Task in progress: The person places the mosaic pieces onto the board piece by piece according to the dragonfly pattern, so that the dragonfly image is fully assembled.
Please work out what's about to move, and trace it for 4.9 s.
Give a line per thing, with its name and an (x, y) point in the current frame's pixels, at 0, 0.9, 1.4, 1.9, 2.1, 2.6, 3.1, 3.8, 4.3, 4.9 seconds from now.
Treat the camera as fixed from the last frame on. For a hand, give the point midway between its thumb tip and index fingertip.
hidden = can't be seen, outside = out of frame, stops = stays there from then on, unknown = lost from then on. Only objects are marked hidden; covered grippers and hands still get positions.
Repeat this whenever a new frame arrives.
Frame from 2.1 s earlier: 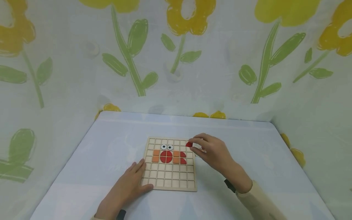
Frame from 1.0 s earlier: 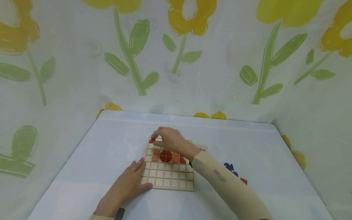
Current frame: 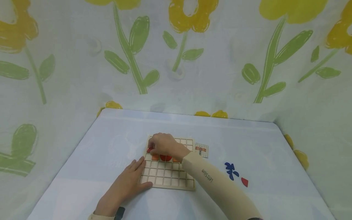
right hand: (148, 152) (148, 153) (151, 151) (158, 150) (164, 150) (192, 146) (228, 150) (243, 177) (244, 188) (245, 186)

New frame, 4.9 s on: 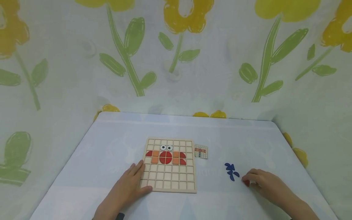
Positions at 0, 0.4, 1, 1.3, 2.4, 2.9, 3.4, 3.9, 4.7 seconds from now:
red quarter-circle mosaic piece: (246, 183) (244, 183) (244, 182) (240, 179) (192, 165) (168, 155) (150, 145) (149, 156) (147, 160)
right hand: (246, 186) (245, 186) (244, 187) (240, 184) (192, 169) (167, 158) (150, 148) (148, 159) (146, 163)

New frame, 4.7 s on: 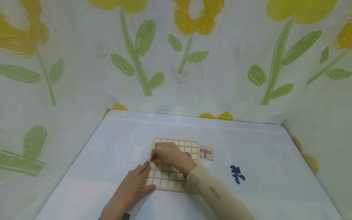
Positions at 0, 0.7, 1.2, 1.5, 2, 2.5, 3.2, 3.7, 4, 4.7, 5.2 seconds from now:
right hand: (152, 161) (152, 162) (152, 161) (155, 158) (177, 154) (211, 152) (241, 169) (240, 173) stops

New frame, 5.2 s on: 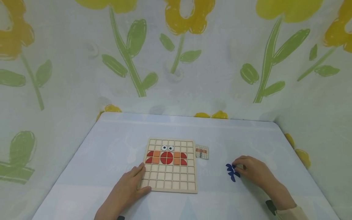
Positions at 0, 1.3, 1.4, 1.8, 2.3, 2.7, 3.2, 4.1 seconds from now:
blue half-circle mosaic piece: (234, 166) (211, 155) (207, 156) (193, 157) (175, 160) (166, 164) (162, 167) (163, 168)
right hand: (234, 170) (210, 158) (206, 158) (191, 160) (173, 163) (164, 167) (160, 171) (160, 171)

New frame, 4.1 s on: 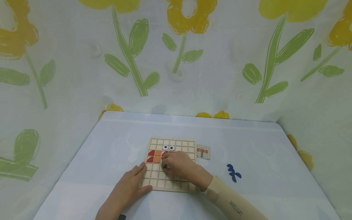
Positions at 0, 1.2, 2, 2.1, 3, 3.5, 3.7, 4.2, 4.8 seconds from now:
right hand: (161, 170) (166, 169) (214, 164) (224, 166) (244, 179) (240, 181) (239, 183) stops

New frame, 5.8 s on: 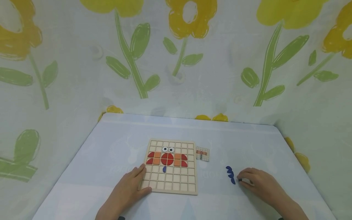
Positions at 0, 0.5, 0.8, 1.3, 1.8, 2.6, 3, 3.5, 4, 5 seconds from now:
blue half-circle mosaic piece: (240, 180) (231, 176) (224, 175) (208, 169) (189, 162) (169, 167) (168, 168) stops
right hand: (239, 183) (230, 180) (223, 178) (206, 171) (187, 165) (166, 170) (165, 173) (165, 172) (165, 172) (207, 161)

